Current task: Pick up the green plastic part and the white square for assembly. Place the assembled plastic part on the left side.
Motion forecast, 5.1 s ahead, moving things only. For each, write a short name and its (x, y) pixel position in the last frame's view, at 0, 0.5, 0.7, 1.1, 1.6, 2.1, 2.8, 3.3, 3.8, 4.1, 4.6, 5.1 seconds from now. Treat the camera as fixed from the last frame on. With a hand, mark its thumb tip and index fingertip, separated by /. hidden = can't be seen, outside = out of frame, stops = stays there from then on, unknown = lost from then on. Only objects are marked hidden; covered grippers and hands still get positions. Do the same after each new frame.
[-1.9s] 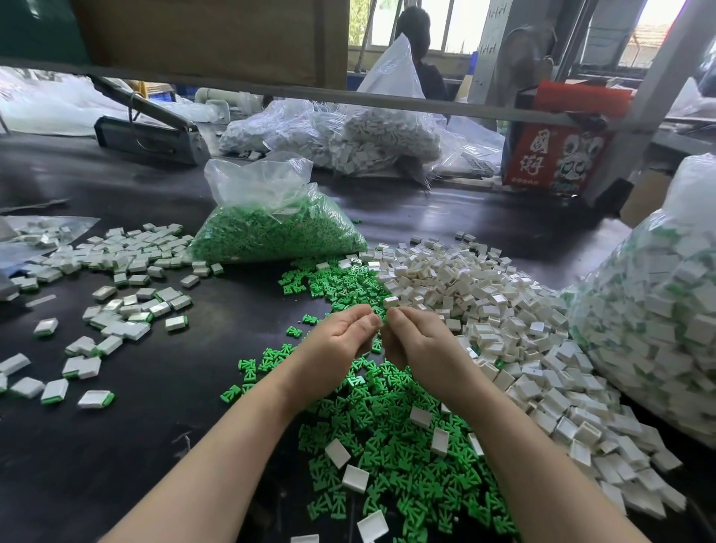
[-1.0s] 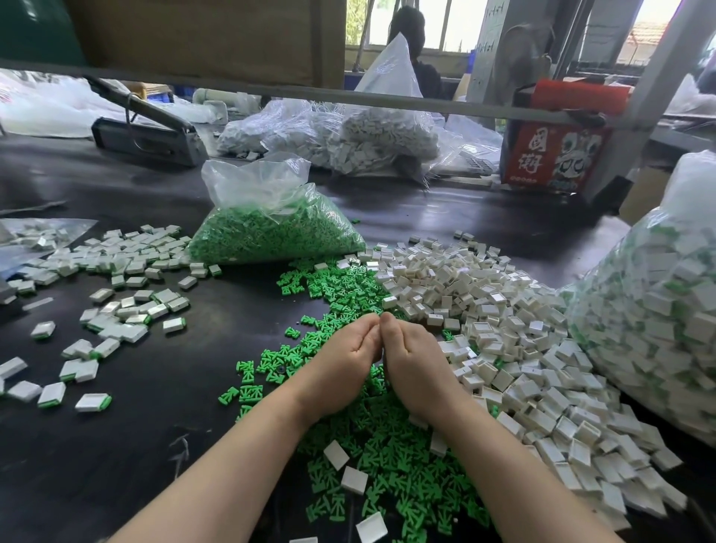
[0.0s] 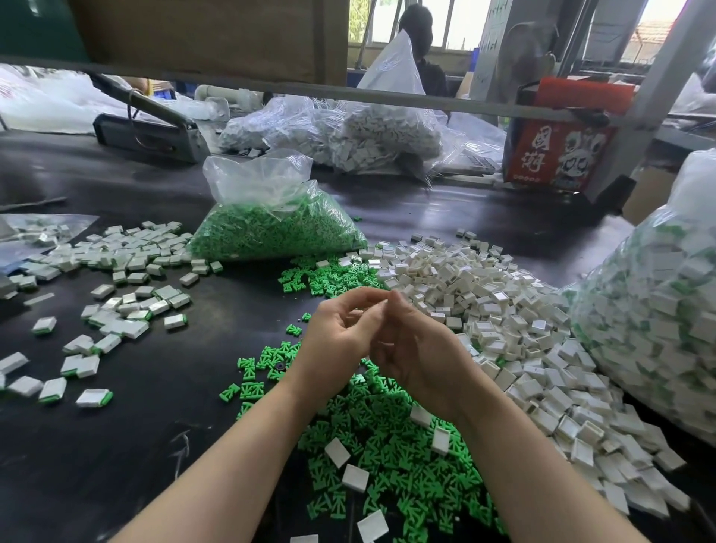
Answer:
white plastic square with green insert: hidden hidden hidden hidden hidden (361, 291) (186, 317) stops
white plastic square: hidden hidden hidden hidden hidden hidden hidden hidden hidden (401, 326) (364, 320) (371, 317)
left hand: (387, 307)/(399, 304) (377, 325)/(390, 323) (379, 320)/(399, 319) (380, 318)/(405, 319) (377, 315)/(401, 324) (372, 300)/(376, 294) (263, 291)/(255, 279) (348, 320)/(355, 321) (353, 325)/(363, 325) (381, 320)/(381, 318) (366, 325)/(366, 313) (385, 326)/(371, 314)
right hand: (390, 292)/(351, 315) (375, 306)/(343, 317) (374, 305)/(345, 325) (371, 308)/(354, 330) (376, 297)/(352, 335) (403, 295)/(388, 331) (387, 345)/(386, 330) (458, 334)/(452, 333) (427, 338)/(398, 323) (395, 323)/(399, 316) (365, 359)/(367, 333) (382, 349)/(369, 330)

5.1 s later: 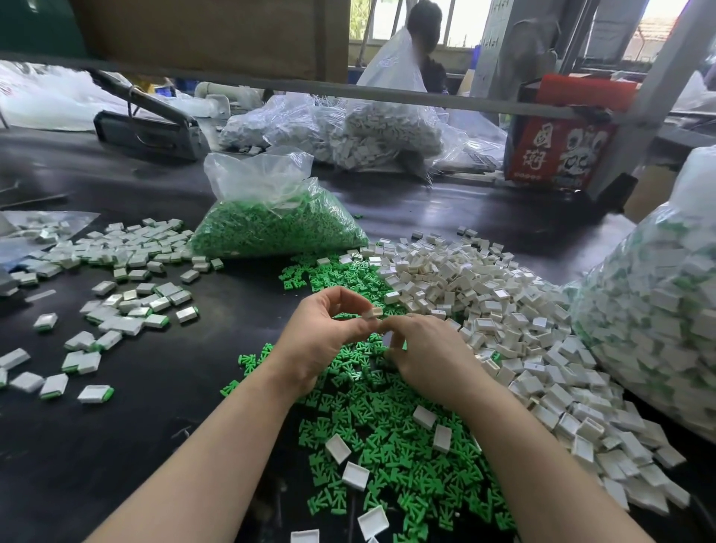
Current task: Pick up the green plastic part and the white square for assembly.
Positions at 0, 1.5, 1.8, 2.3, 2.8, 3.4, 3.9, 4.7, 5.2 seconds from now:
white plastic square: (371, 313) (376, 301) (382, 305) (384, 301) (385, 310) hidden hidden (391, 300) hidden
small green plastic clip: hidden (393, 293) (393, 294) (389, 296) (389, 309) hidden hidden hidden hidden
left hand: (385, 323)/(372, 311) (384, 303)/(377, 300) (390, 307)/(382, 305) (389, 307)/(382, 304) (383, 316)/(386, 313) (386, 318)/(383, 344) (390, 324)/(405, 339) (389, 305)/(404, 294) (378, 311)/(394, 321)
right hand: (383, 346)/(370, 327) (400, 291)/(401, 288) (402, 288)/(401, 286) (395, 295)/(392, 295) (394, 304)/(394, 340) (385, 310)/(390, 351) (386, 313)/(391, 355) (396, 287)/(352, 321) (375, 303)/(352, 316)

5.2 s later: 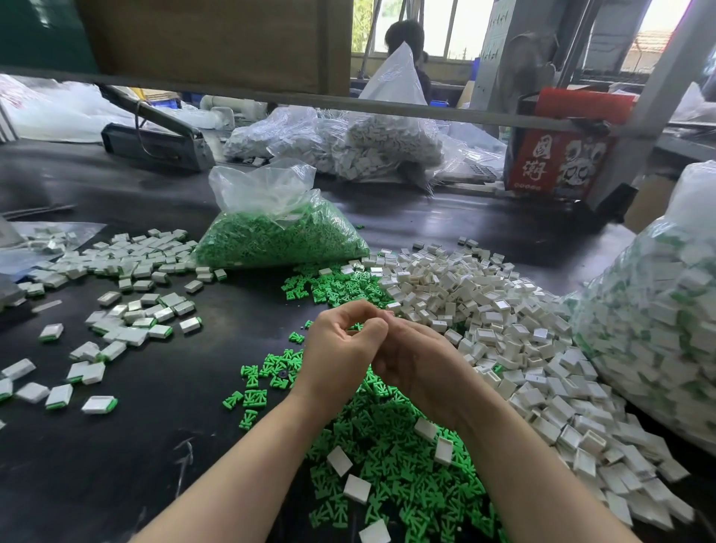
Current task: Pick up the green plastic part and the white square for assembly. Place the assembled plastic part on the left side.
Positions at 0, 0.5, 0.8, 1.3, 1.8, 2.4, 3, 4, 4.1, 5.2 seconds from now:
white plastic square: hidden hidden hidden hidden hidden hidden (415, 335) (364, 304) (365, 306) (385, 312)
left hand: (380, 323)/(395, 333) (385, 328)/(401, 327) (384, 326)/(405, 321) (375, 320)/(391, 332) (352, 317)/(346, 312) (276, 303)/(268, 294) (374, 329)/(380, 321) (373, 309)/(370, 300) (374, 310)/(371, 302) (390, 314)/(386, 312)
right hand: (376, 316)/(353, 328) (374, 320)/(355, 334) (371, 323)/(353, 338) (375, 307)/(353, 343) (421, 300)/(407, 328) (436, 324)/(434, 331) (413, 331)/(416, 334) (399, 319)/(393, 301) (400, 315)/(393, 301) (397, 301)/(398, 306)

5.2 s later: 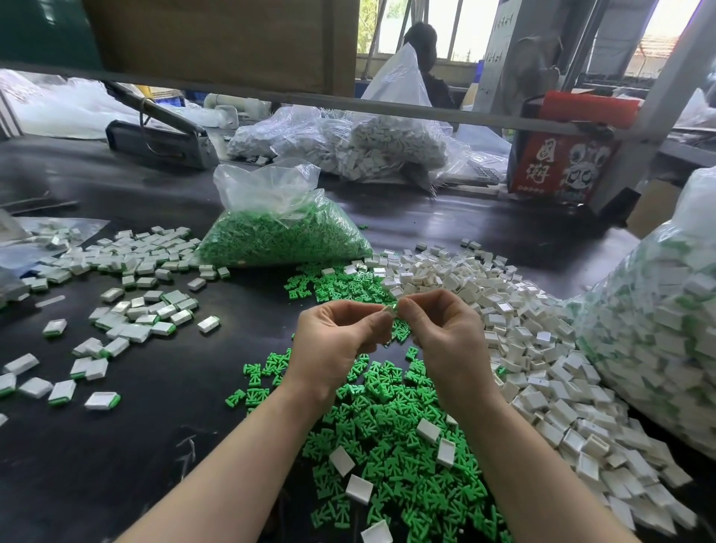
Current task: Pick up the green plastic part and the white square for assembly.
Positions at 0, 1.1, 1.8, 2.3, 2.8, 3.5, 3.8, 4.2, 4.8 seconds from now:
white plastic square: (389, 312) hidden hidden hidden hidden hidden (388, 330) (390, 331) (391, 338)
small green plastic clip: (394, 307) hidden hidden hidden hidden hidden (391, 328) (393, 328) hidden
left hand: (394, 315)/(389, 313) (394, 334)/(399, 351) (394, 337)/(400, 362) (390, 348)/(378, 373) (394, 342)/(391, 365) (395, 339)/(402, 361) (389, 333)/(385, 352) (390, 332)/(384, 358) (391, 336)/(386, 363)
right hand: (401, 302)/(402, 307) (385, 322)/(387, 361) (390, 329)/(397, 368) (385, 341)/(401, 376) (387, 330)/(397, 372) (387, 331)/(392, 370) (394, 327)/(402, 359) (395, 322)/(399, 361) (396, 328)/(403, 365)

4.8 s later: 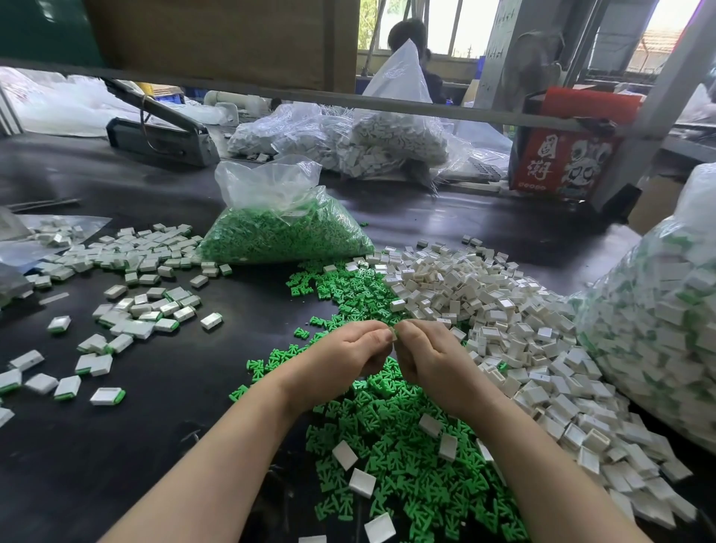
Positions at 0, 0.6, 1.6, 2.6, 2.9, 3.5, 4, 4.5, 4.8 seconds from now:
white plastic square: (394, 334) hidden (394, 317) hidden hidden hidden (396, 309) (390, 318) (387, 329)
left hand: (393, 331)/(388, 359) (399, 342)/(397, 368) (393, 316)/(406, 337) (386, 323)/(405, 324) (390, 323)/(406, 329) (386, 321)/(411, 316) (395, 309)/(420, 309) (388, 318)/(407, 328) (386, 318)/(406, 331)
right hand: (398, 324)/(405, 360) (386, 322)/(397, 376) (423, 288)/(401, 342) (384, 299)/(359, 351) (386, 302)/(360, 349) (380, 308)/(365, 338) (408, 294)/(373, 332) (389, 303)/(375, 342) (389, 306)/(374, 351)

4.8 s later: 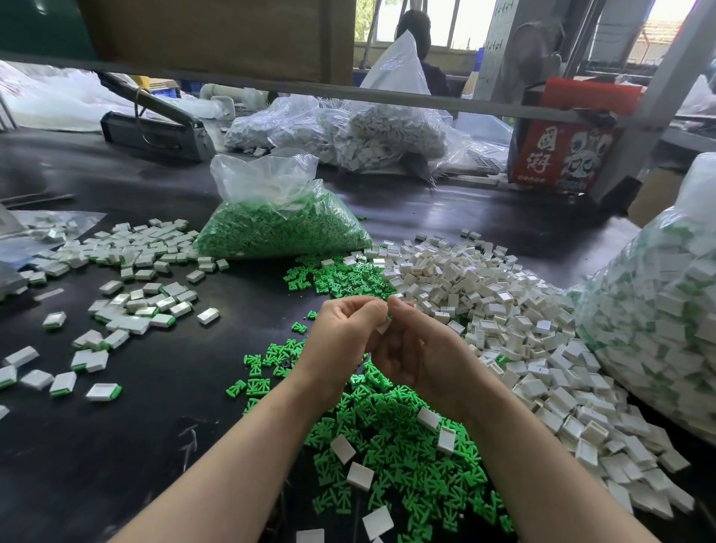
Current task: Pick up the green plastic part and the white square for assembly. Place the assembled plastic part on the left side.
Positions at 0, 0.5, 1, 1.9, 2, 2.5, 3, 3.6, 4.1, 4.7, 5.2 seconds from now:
white plastic square: (385, 322) (397, 305) (399, 303) (383, 305) (377, 303) (383, 311) (388, 305) hidden hidden hidden (384, 308)
left hand: (384, 312)/(404, 325) (399, 311)/(415, 326) (398, 308)/(414, 322) (381, 304)/(394, 315) (377, 305)/(390, 317) (383, 312)/(390, 329) (387, 304)/(399, 304) (388, 309)/(405, 311) (391, 317)/(414, 316) (388, 317)/(411, 316) (384, 306)/(402, 321)
right hand: (386, 300)/(372, 344) (395, 295)/(375, 335) (408, 289)/(381, 331) (403, 295)/(394, 321) (398, 301)/(397, 306) (391, 309)/(391, 313) (409, 286)/(386, 330) (392, 297)/(365, 320) (378, 311)/(357, 325) (373, 316)/(356, 322) (392, 291)/(360, 324)

